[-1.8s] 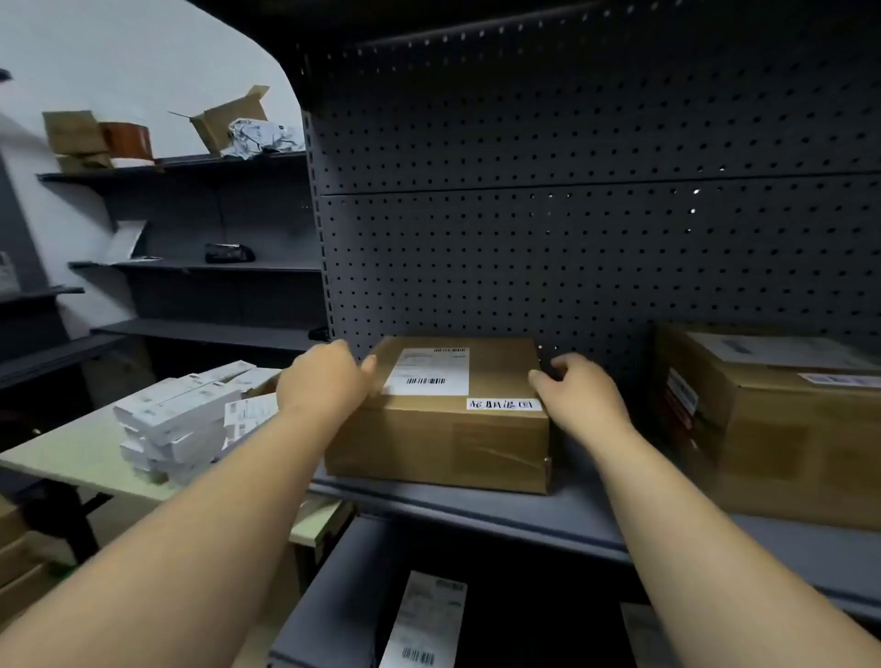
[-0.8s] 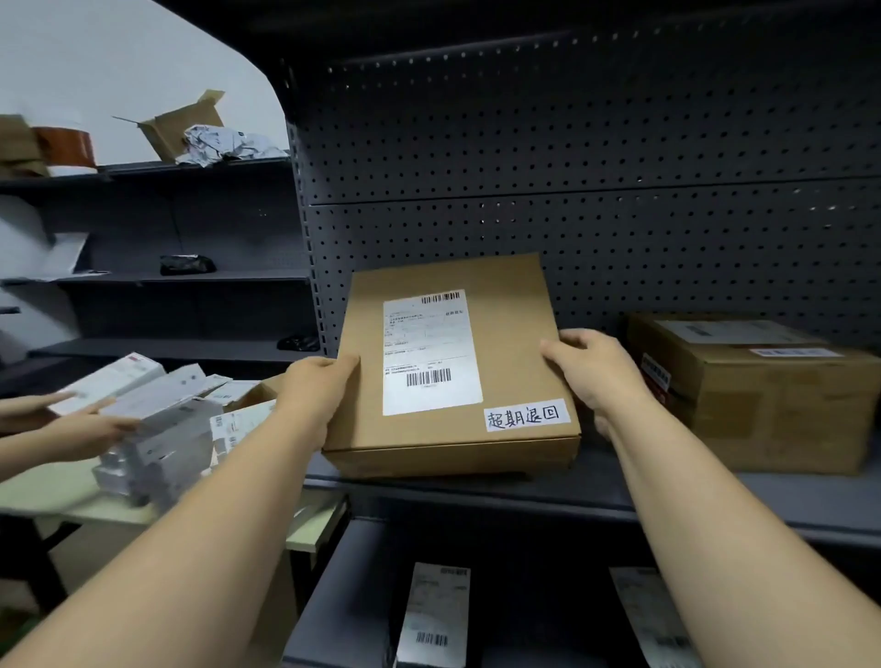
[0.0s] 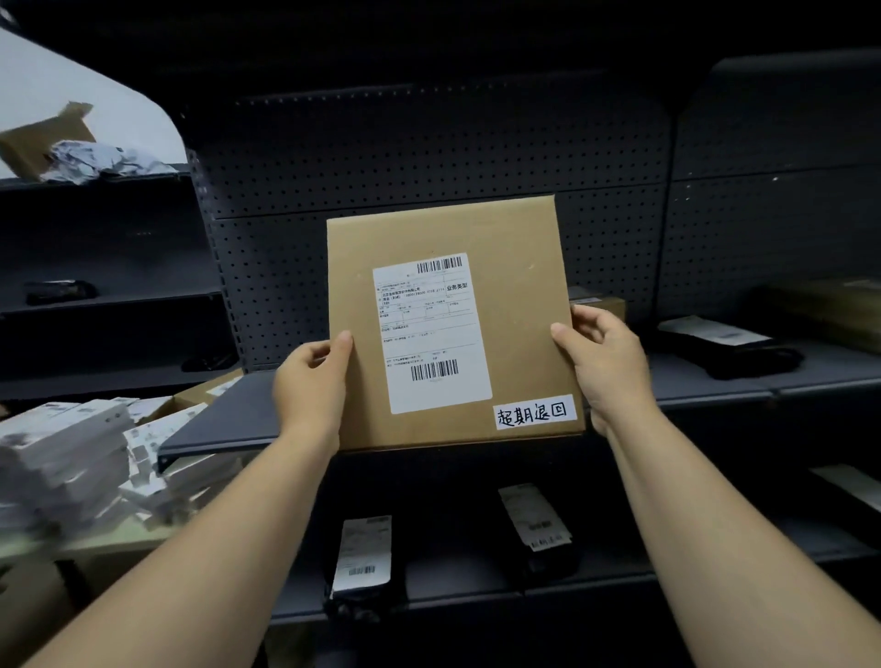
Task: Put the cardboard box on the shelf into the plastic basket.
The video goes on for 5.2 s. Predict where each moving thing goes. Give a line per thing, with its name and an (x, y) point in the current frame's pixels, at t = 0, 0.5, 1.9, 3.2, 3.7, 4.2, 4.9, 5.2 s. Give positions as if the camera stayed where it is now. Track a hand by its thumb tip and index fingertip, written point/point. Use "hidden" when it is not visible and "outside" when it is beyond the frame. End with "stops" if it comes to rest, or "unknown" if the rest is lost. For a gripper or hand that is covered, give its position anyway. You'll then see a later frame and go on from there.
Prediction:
flat brown cardboard box: (452, 325) (822, 301) outside outside outside outside outside outside
left hand: (339, 328)/(343, 343) (667, 295)/(658, 310) outside outside outside outside outside outside
right hand: (552, 324)/(561, 306) outside outside outside outside outside outside outside

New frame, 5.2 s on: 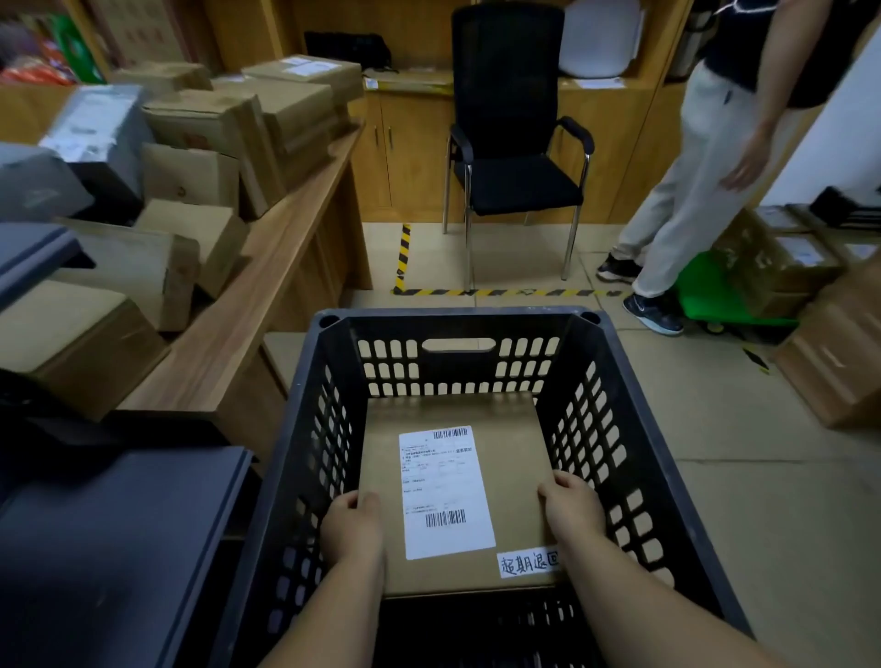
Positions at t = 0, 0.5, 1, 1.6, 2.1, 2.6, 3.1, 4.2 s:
flat brown cardboard box: (458, 493) (458, 496) (457, 498) (457, 517) (457, 517) (457, 517) (457, 517) hidden
left hand: (366, 492)/(371, 494) (372, 493)/(375, 499) (371, 492)/(372, 497) (404, 438)/(389, 429) (364, 482)/(347, 484) outside unknown
right hand: (545, 484)/(539, 471) (538, 495)/(538, 481) (539, 492)/(540, 479) (541, 453)/(541, 426) (546, 477)/(531, 451) outside unknown

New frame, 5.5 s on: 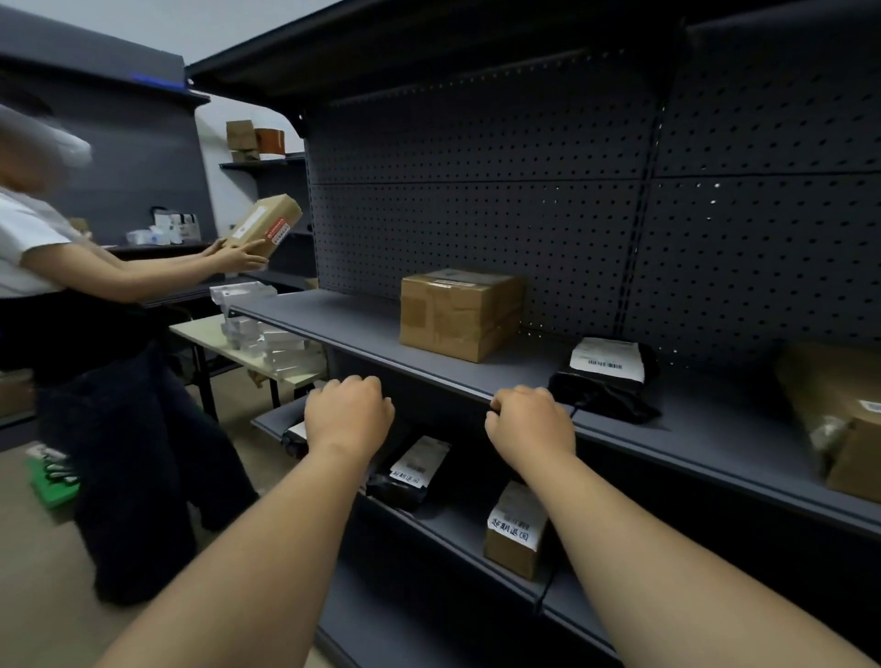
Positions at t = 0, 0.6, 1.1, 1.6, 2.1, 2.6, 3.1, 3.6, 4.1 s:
taped cardboard box with red print: (461, 313) (461, 313) (461, 313) (461, 313) (450, 313) (435, 291) (425, 285) stops
left hand: (385, 390)/(368, 396) (370, 309)/(360, 312) (392, 276)/(381, 293) (432, 267)/(430, 282) (419, 270)/(416, 282) (386, 268)/(393, 266) (373, 264)/(379, 259) (421, 216)/(427, 207) (427, 206)/(429, 211)
right hand: (492, 403)/(495, 401) (460, 340)/(466, 342) (493, 313)/(495, 318) (502, 277)/(518, 297) (480, 284)/(480, 296) (466, 291)/(465, 289) (448, 303)/(455, 298) (442, 302)/(449, 295) (450, 293)/(459, 317)

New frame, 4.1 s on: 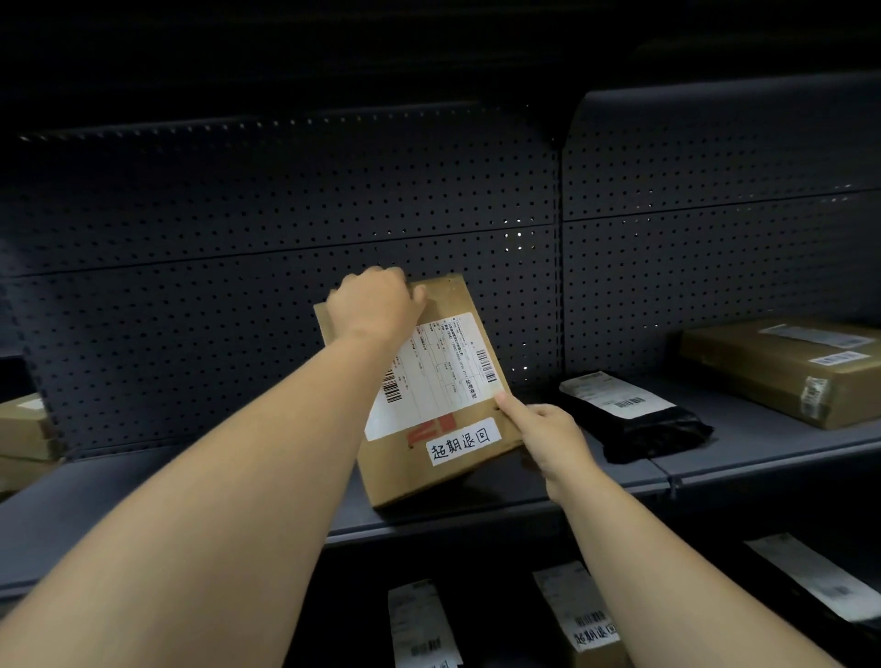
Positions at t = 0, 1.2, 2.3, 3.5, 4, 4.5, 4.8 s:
taped cardboard box with red print: (420, 393) (363, 424) (619, 474) outside outside outside outside
left hand: (414, 280)/(397, 286) (231, 396)/(249, 411) (433, 436)/(454, 475) outside outside outside outside
right hand: (496, 388)/(497, 415) (470, 388)/(457, 377) (775, 403)/(751, 387) unknown

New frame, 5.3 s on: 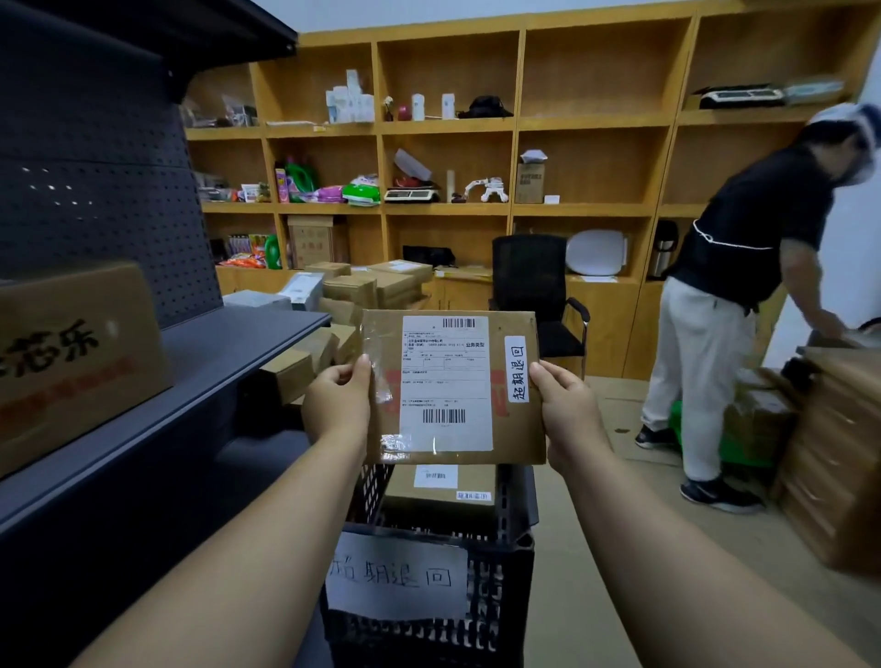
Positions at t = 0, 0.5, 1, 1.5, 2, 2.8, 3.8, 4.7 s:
taped cardboard box with red print: (453, 387) (433, 423) (446, 487) (439, 511) (437, 517) (433, 557) (433, 548) (433, 503)
left hand: (359, 354)/(362, 367) (369, 390)/(373, 406) (387, 450)/(387, 468) (388, 469)/(385, 485) (383, 475)/(380, 488) (378, 508)/(376, 523) (386, 488)/(380, 501) (354, 417)/(340, 419)
right hand: (534, 361)/(529, 363) (491, 402)/(483, 409) (492, 469)/(480, 476) (485, 482)/(479, 490) (486, 481)/(480, 494) (480, 526)/(474, 535) (483, 497)/(476, 502) (427, 414)/(426, 413)

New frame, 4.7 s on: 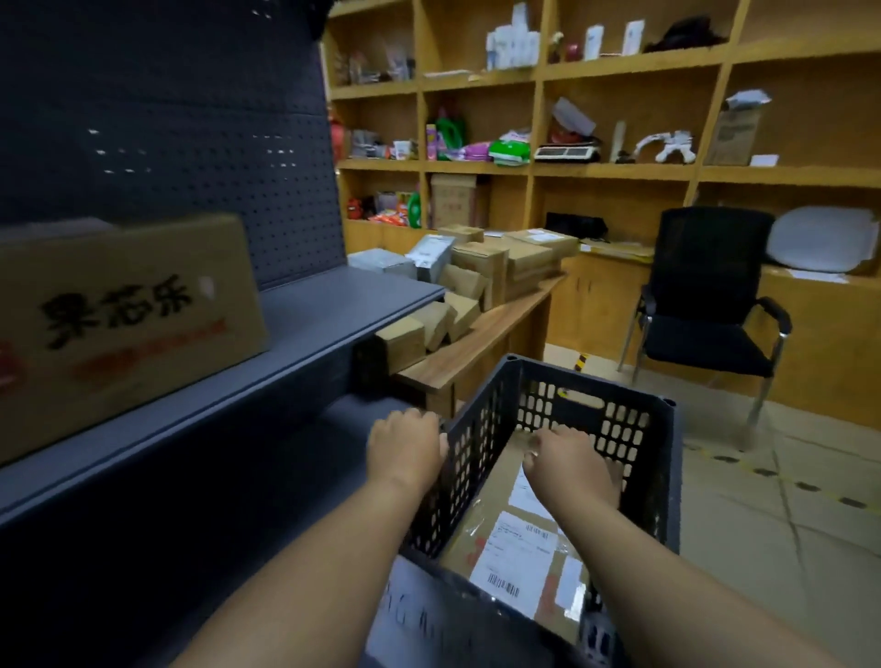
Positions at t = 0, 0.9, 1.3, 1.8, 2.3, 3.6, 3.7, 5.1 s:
right hand: (535, 443)/(534, 439) outside unknown

